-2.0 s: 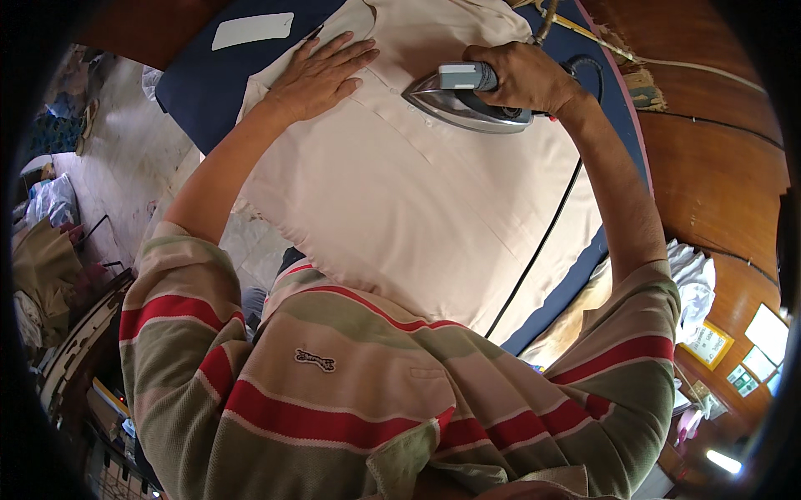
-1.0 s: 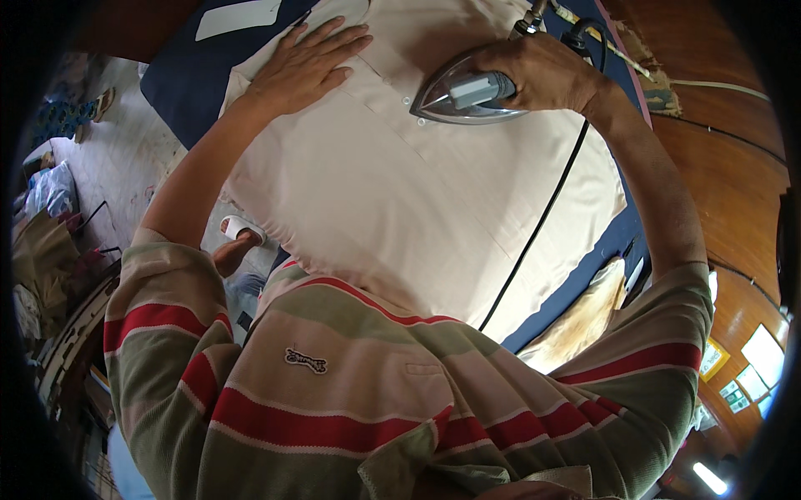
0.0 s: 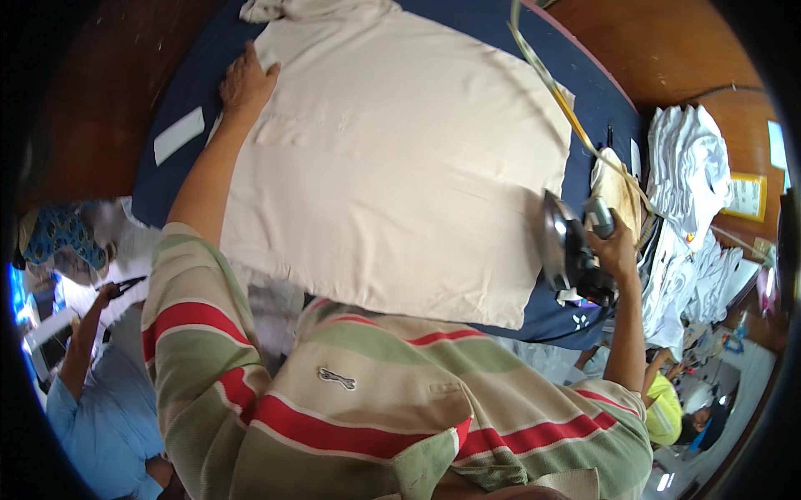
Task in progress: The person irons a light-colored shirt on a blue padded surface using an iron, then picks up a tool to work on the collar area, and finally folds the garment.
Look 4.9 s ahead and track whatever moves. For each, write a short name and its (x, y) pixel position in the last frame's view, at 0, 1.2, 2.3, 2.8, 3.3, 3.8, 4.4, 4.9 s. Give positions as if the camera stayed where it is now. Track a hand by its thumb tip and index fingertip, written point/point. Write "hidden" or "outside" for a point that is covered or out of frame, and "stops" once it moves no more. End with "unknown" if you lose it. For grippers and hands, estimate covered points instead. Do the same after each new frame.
steam iron with grey handle: (576, 250) (626, 235) (610, 236) (483, 167) (465, 168) (446, 188) (356, 239) (352, 223)
pale peach shirt: (394, 162) (424, 140) (381, 162) (381, 162) (381, 162) (381, 162) (381, 162) (387, 124)
left hand: (271, 64)/(251, 43) (329, 26)/(317, 0) (412, 225)/(410, 219) (404, 226)/(400, 219) (404, 220)/(401, 213) (399, 236)/(398, 229) (286, 229)/(286, 221) (221, 157)/(214, 156)
right hand: (588, 230)/(600, 209) (544, 170)/(563, 148) (618, 220)/(629, 203) (474, 135)/(478, 104) (450, 139)/(450, 101) (430, 160)/(428, 125) (344, 228)/(351, 194) (343, 203)/(342, 173)

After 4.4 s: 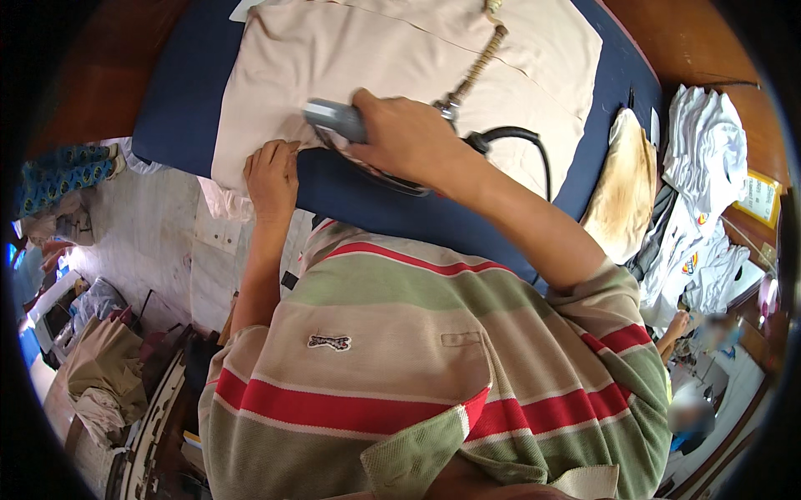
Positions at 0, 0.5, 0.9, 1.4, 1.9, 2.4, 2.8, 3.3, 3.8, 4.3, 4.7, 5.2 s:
steam iron with grey handle: (369, 152) (366, 136) (547, 129) (568, 181) (596, 189) (648, 236) hidden hidden hidden hidden hidden hidden
pale peach shirt: (400, 69) (406, 51) (430, 75) (430, 75) (415, 57) (332, 178) (322, 153) (136, 335) (55, 378) (47, 348) (48, 348) (69, 402)
left hand: (294, 153)/(294, 145) (229, 85)/(222, 85) (335, 104)/(329, 90) (368, 140)/(375, 106) (365, 131)/(369, 122) (260, 345)/(255, 317) (245, 357)/(243, 341) (140, 408)/(137, 403) (85, 442)/(81, 443) (77, 412)/(76, 413) (63, 396)/(65, 395) unknown
right hand: (356, 144)/(366, 111) (357, 119)/(357, 91) (548, 105)/(561, 84) (585, 162)/(598, 159) (610, 174)/(624, 154) (607, 119)/(629, 103) (346, 49)/(354, 37) unknown

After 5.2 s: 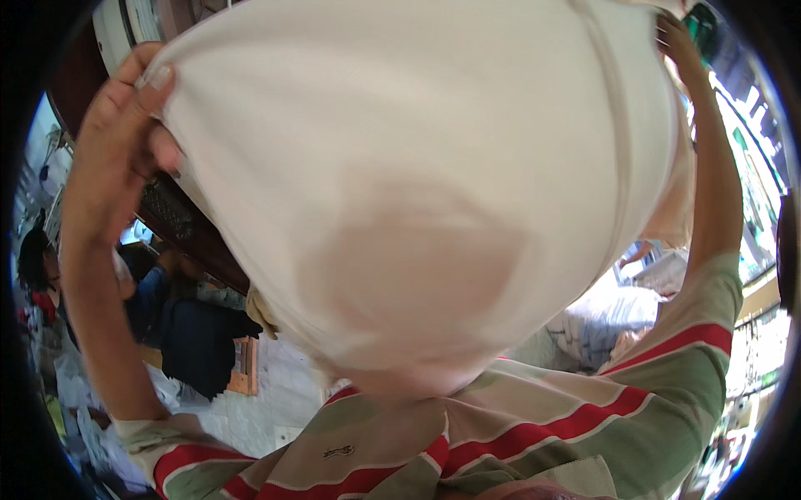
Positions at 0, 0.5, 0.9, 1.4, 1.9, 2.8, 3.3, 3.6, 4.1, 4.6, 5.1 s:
pale peach shirt: (419, 175) outside (369, 113) (350, 132) (350, 132) hidden hidden hidden hidden hidden hidden
white paper tag: hidden hidden hidden hidden (282, 371) (196, 420) (168, 435) hidden hidden hidden hidden
left hand: (167, 66)/(187, 57) outside (381, 162)/(378, 149) (251, 207)/(232, 189) (280, 391)/(264, 386) outside unknown
right hand: (658, 13)/(652, 10) outside (502, 48)/(495, 48) (456, 29)/(446, 19) (309, 305)/(296, 303) (204, 377)/(206, 377) (153, 462)/(157, 464) outside unknown

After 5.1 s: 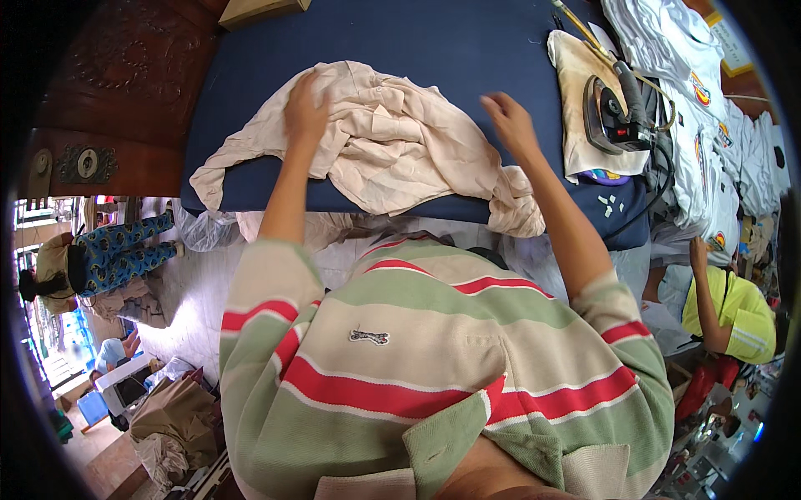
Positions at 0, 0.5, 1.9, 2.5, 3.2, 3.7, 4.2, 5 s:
pale peach shirt: (382, 137) (397, 142) (405, 127) (401, 120) stops
black thread snips: (557, 21) (557, 21) (553, 23) (455, 23) (406, 51) (403, 51) (414, 44) (415, 64)
left hand: (329, 88)/(318, 71) (349, 102)/(346, 91) (391, 60)/(390, 55) (387, 46)/(385, 50) (387, 47)/(384, 50) (388, 45)/(386, 50) (356, 36)/(355, 38) (382, 84)/(380, 89)
right hand: (483, 100)/(488, 99) (464, 72)/(470, 68) (555, 30)/(560, 28) (455, 41)/(449, 31) (407, 59)/(416, 62) (402, 57)/(413, 61) (409, 47)/(417, 54) (417, 62)/(411, 82)

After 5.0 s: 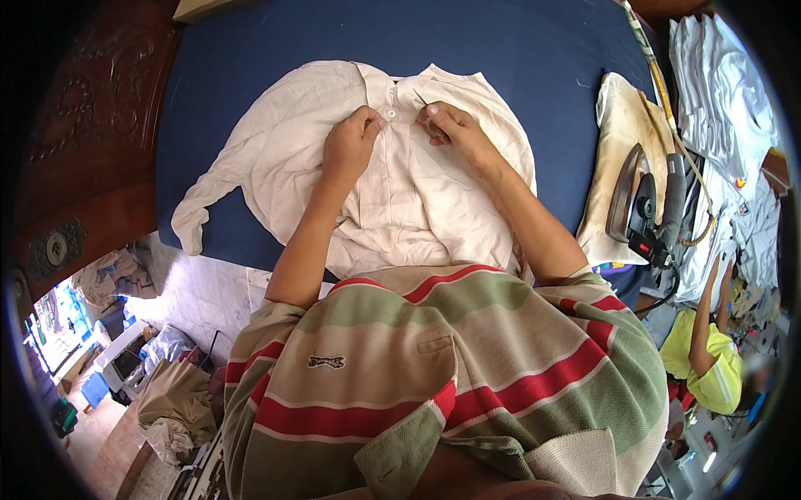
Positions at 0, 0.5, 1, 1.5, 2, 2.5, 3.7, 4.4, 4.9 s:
pale peach shirt: (400, 177) (402, 176) (400, 175) (392, 170) (374, 193) (374, 221) (121, 406) (306, 154) (307, 147)
black thread snips: (425, 105) (402, 119) (402, 117) (583, 45) stops
left hand: (380, 119)/(377, 123) (377, 111)/(377, 118) (357, 109)/(364, 115) (262, 103)/(262, 93) (302, 238)/(294, 222) (274, 169)/(285, 144) unknown
right hand: (430, 105)/(418, 124) (404, 127)/(425, 122) (405, 118)/(419, 114) (473, 108)/(472, 88) (466, 201)/(469, 182) (501, 113)/(488, 107) unknown

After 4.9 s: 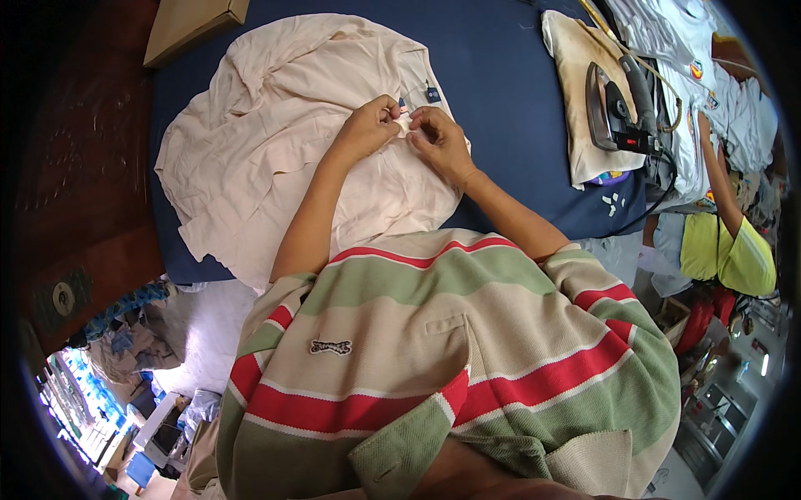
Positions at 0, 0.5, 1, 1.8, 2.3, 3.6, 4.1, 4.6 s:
pale peach shirt: (300, 137) (299, 137) (301, 137) (313, 128) (324, 132) (300, 145) (273, 199) (285, 168)
left hand: (395, 128)/(396, 118) (398, 132)/(395, 115) (392, 125)/(392, 110) (385, 126)/(385, 113) (365, 116)/(372, 101) (440, 92)/(443, 104) (200, 191)/(220, 162) (275, 184)/(280, 168)
right hand: (410, 136)/(411, 125) (406, 133)/(407, 125) (404, 130)/(399, 121) (445, 139)/(447, 135) (608, 202)/(608, 202) (401, 209)/(393, 178) (418, 193)/(416, 160) (518, 148)/(521, 123)

